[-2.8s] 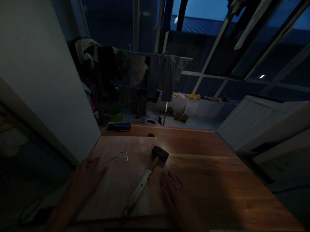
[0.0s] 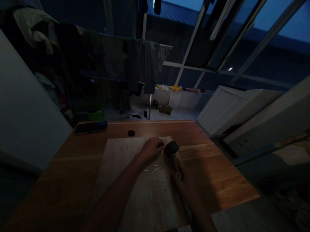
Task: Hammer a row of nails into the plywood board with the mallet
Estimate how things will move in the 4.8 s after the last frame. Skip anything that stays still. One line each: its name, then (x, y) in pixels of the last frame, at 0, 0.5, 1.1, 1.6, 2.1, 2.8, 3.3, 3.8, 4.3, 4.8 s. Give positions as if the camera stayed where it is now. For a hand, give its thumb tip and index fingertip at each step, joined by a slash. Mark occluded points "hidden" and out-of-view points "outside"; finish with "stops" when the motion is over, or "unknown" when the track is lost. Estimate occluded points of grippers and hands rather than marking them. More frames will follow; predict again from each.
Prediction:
black rubber mallet: (177, 171) (177, 171) (177, 171) (177, 171) (175, 162) (179, 151) (179, 149) (179, 154) (178, 164) (177, 164)
plywood board: (138, 178) (138, 178) (138, 178) (138, 178) (138, 170) stops
small steel nail: (163, 146) (164, 146) (164, 145) (163, 146) (161, 139) stops
left hand: (161, 147)/(163, 148) (163, 146)/(164, 147) (162, 146)/(164, 147) (162, 146)/(164, 146) (161, 140)/(162, 141) (161, 139)/(163, 140) (161, 139)/(163, 140) (161, 139)/(162, 140) (160, 141)/(160, 139) (152, 161)/(153, 159)
right hand: (173, 170)/(173, 156) (172, 166)/(171, 158) (173, 161)/(171, 156) (173, 161)/(171, 156) (170, 152)/(168, 148) (170, 141)/(169, 138) (172, 139)/(170, 135) (172, 143)/(171, 140) (174, 152)/(171, 148) (174, 151)/(171, 149)

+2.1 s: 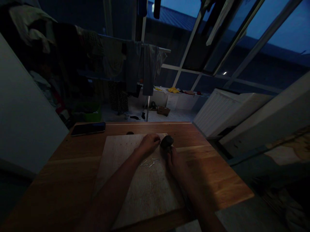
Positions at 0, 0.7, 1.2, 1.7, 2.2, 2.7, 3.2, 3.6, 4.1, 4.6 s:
black rubber mallet: (174, 164) (178, 153) (178, 150) (178, 156) (177, 165) stops
small steel nail: hidden hidden hidden hidden hidden (155, 159) (149, 139) (152, 140) stops
left hand: (159, 142)/(160, 142) (159, 141)/(161, 141) (160, 141)/(161, 142) (159, 141)/(161, 142) (159, 143)/(159, 140) (150, 163)/(152, 160) (148, 140)/(150, 139) (152, 142)/(153, 142) stops
right hand: (169, 154)/(167, 150) (169, 142)/(167, 139) (171, 140)/(169, 137) (171, 144)/(169, 141) (172, 153)/(170, 150) stops

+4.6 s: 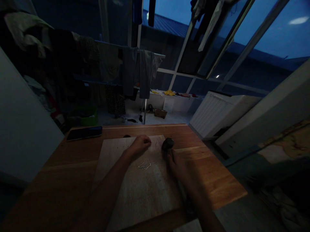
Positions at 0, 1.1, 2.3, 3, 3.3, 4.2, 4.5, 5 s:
black rubber mallet: (174, 167) hidden (174, 172) (173, 172) (174, 173) (169, 167) (158, 159) (164, 163)
small steel nail: hidden hidden (145, 165) (142, 149) (144, 143) stops
left hand: (150, 144)/(151, 145) (150, 144)/(152, 145) (142, 169)/(143, 168) (140, 152)/(141, 152) (142, 145)/(143, 148) (145, 144)/(146, 145) (144, 145)/(145, 146) (144, 144)/(145, 143)

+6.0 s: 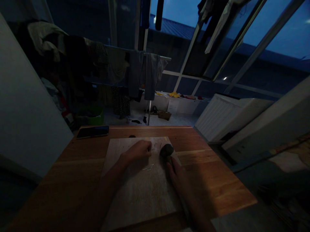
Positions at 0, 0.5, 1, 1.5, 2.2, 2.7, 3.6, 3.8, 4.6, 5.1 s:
black rubber mallet: (174, 173) (173, 173) (174, 173) (172, 172) (157, 161) (169, 172) (168, 172) (168, 172) (167, 172) (151, 160)
small steel nail: (150, 150) (142, 144) (144, 144) stops
small steel nail: hidden hidden hidden hidden hidden (147, 165) (138, 144) stops
left hand: (148, 154)/(150, 153) (140, 146)/(142, 148) (143, 146)/(145, 148) (142, 145)/(144, 146) (142, 146)/(143, 147) (145, 172)/(144, 169) (136, 147)/(137, 149) (136, 147)/(137, 148) (140, 146)/(139, 146) (138, 146)/(140, 146)
right hand: (168, 162)/(165, 158) (168, 162)/(165, 157) (168, 162)/(166, 157) (166, 161)/(164, 157) (150, 152)/(148, 147) (162, 162)/(160, 157) (163, 162)/(161, 158) (163, 163)/(160, 157) (160, 161)/(158, 157) (144, 152)/(142, 148)

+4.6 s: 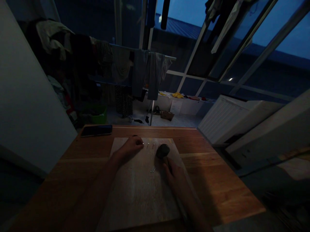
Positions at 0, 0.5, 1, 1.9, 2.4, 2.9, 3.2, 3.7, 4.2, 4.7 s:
black rubber mallet: (170, 173) (155, 161) (170, 170) (173, 174) (173, 175) (173, 174) (173, 174) (159, 162) (150, 162) (172, 172)
left hand: (143, 146)/(142, 145) (141, 146)/(143, 146) (145, 150)/(143, 145) (137, 148)/(138, 149) (136, 145)/(137, 146) (135, 147)/(137, 147) (137, 147)/(137, 146) (138, 146)/(137, 146) (138, 147)/(141, 145) (146, 151)/(145, 148)
right hand: (164, 163)/(162, 158) (147, 152)/(146, 148) (163, 160)/(160, 155) (168, 164)/(166, 159) (168, 164)/(166, 159) (168, 164)/(166, 158) (167, 164)/(165, 159) (150, 152)/(148, 148) (142, 152)/(141, 148) (165, 161)/(163, 157)

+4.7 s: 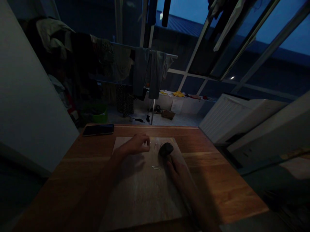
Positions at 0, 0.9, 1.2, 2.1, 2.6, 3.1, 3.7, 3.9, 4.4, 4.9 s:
black rubber mallet: (175, 172) (173, 172) (174, 172) (174, 172) (157, 160) (147, 161) (172, 172) stops
small steel nail: hidden (149, 158) (137, 145) stops
small steel nail: hidden hidden (149, 162) (149, 162) (149, 162) (149, 162) (149, 162) (151, 162) (127, 143) (130, 143)
left hand: (148, 150)/(148, 148) (144, 162)/(149, 161) (134, 150)/(136, 151) (134, 145)/(137, 146) (135, 145)/(135, 145) (135, 145)/(137, 145) (144, 159)/(144, 156) (147, 165)/(148, 165) (126, 146)/(127, 145) (130, 147)/(130, 149)
right hand: (168, 161)/(165, 156) (168, 162)/(165, 156) (168, 162)/(165, 157) (168, 162)/(165, 157) (150, 151)/(148, 146) (140, 152)/(139, 147) (165, 161)/(162, 157) stops

